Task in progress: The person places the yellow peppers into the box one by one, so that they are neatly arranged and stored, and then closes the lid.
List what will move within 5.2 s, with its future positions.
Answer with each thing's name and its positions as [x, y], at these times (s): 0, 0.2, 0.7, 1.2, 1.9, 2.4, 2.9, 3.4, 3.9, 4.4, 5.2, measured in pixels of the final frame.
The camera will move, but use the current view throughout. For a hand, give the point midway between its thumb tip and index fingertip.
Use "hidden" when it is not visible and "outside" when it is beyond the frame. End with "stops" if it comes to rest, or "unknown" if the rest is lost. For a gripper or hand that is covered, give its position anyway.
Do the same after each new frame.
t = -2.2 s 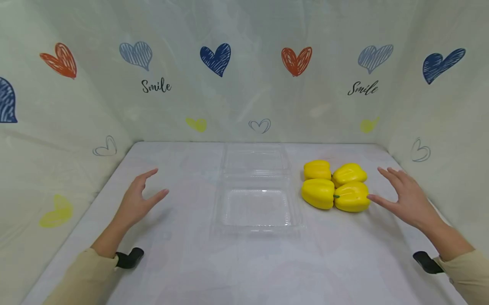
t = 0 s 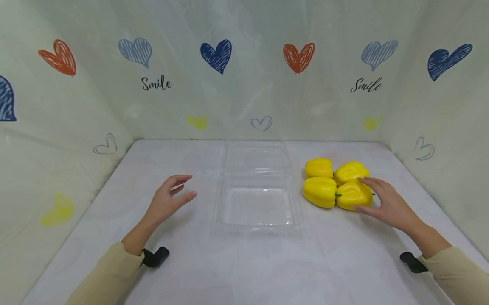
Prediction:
yellow bell pepper: [355, 196] [355, 196] [355, 196] [355, 196] [355, 195] [359, 190] [362, 184] [357, 178] [347, 174] [336, 170] [323, 167]
left hand: [189, 186] [192, 186] [202, 188] [212, 198] [218, 208] stops
right hand: [357, 195] [356, 196] [355, 196] [355, 197] [358, 197] [363, 192] [365, 185] [361, 181] [350, 176] [339, 171] [325, 168]

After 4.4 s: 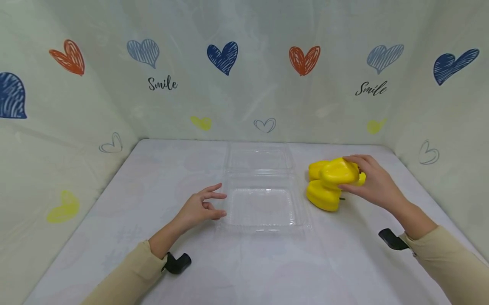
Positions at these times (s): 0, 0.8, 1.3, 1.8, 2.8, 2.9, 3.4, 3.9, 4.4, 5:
yellow bell pepper: [340, 172] [327, 169] [315, 168] [301, 166] [273, 166] [271, 166] [255, 169] [247, 177] [243, 188] [245, 192]
right hand: [343, 174] [329, 170] [317, 168] [303, 165] [274, 165] [272, 165] [255, 169] [246, 178] [240, 188] [245, 190]

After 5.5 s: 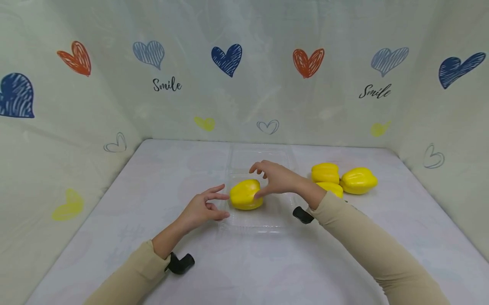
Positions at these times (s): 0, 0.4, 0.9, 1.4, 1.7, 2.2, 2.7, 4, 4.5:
yellow bell pepper: [330, 191] [330, 191] [330, 191] [330, 191] [330, 191] [330, 191] [325, 199] [330, 190] [332, 182]
right hand: [250, 187] [261, 186] [273, 189] [288, 190] [297, 193] [310, 196] [321, 198] [329, 190] [332, 182]

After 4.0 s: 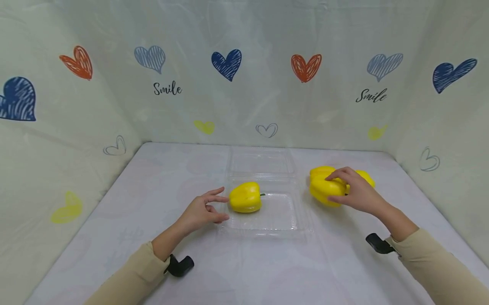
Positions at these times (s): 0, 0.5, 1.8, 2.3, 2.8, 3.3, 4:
yellow bell pepper: [328, 191] [329, 183] [298, 181] [286, 186] [281, 192] [280, 193] [279, 198]
right hand: [327, 192] [331, 184] [298, 183] [287, 190] [282, 196] [281, 196] [280, 200]

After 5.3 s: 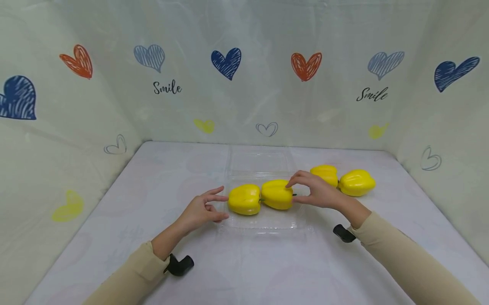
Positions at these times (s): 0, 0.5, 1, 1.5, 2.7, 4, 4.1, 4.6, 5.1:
right hand: [288, 196] [297, 195] [308, 193] [314, 192] [323, 182] [320, 188] [321, 188] [326, 186] [325, 188]

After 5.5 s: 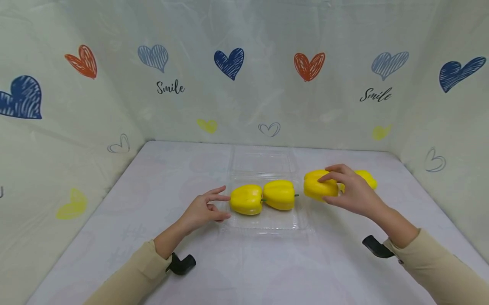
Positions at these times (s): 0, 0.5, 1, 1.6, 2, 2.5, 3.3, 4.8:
yellow bell pepper: [321, 185] [308, 188] [292, 190] [274, 192] [261, 196] [251, 207] [246, 213] [245, 215]
right hand: [322, 192] [310, 196] [292, 199] [273, 201] [261, 204] [250, 216] [245, 223] [254, 212]

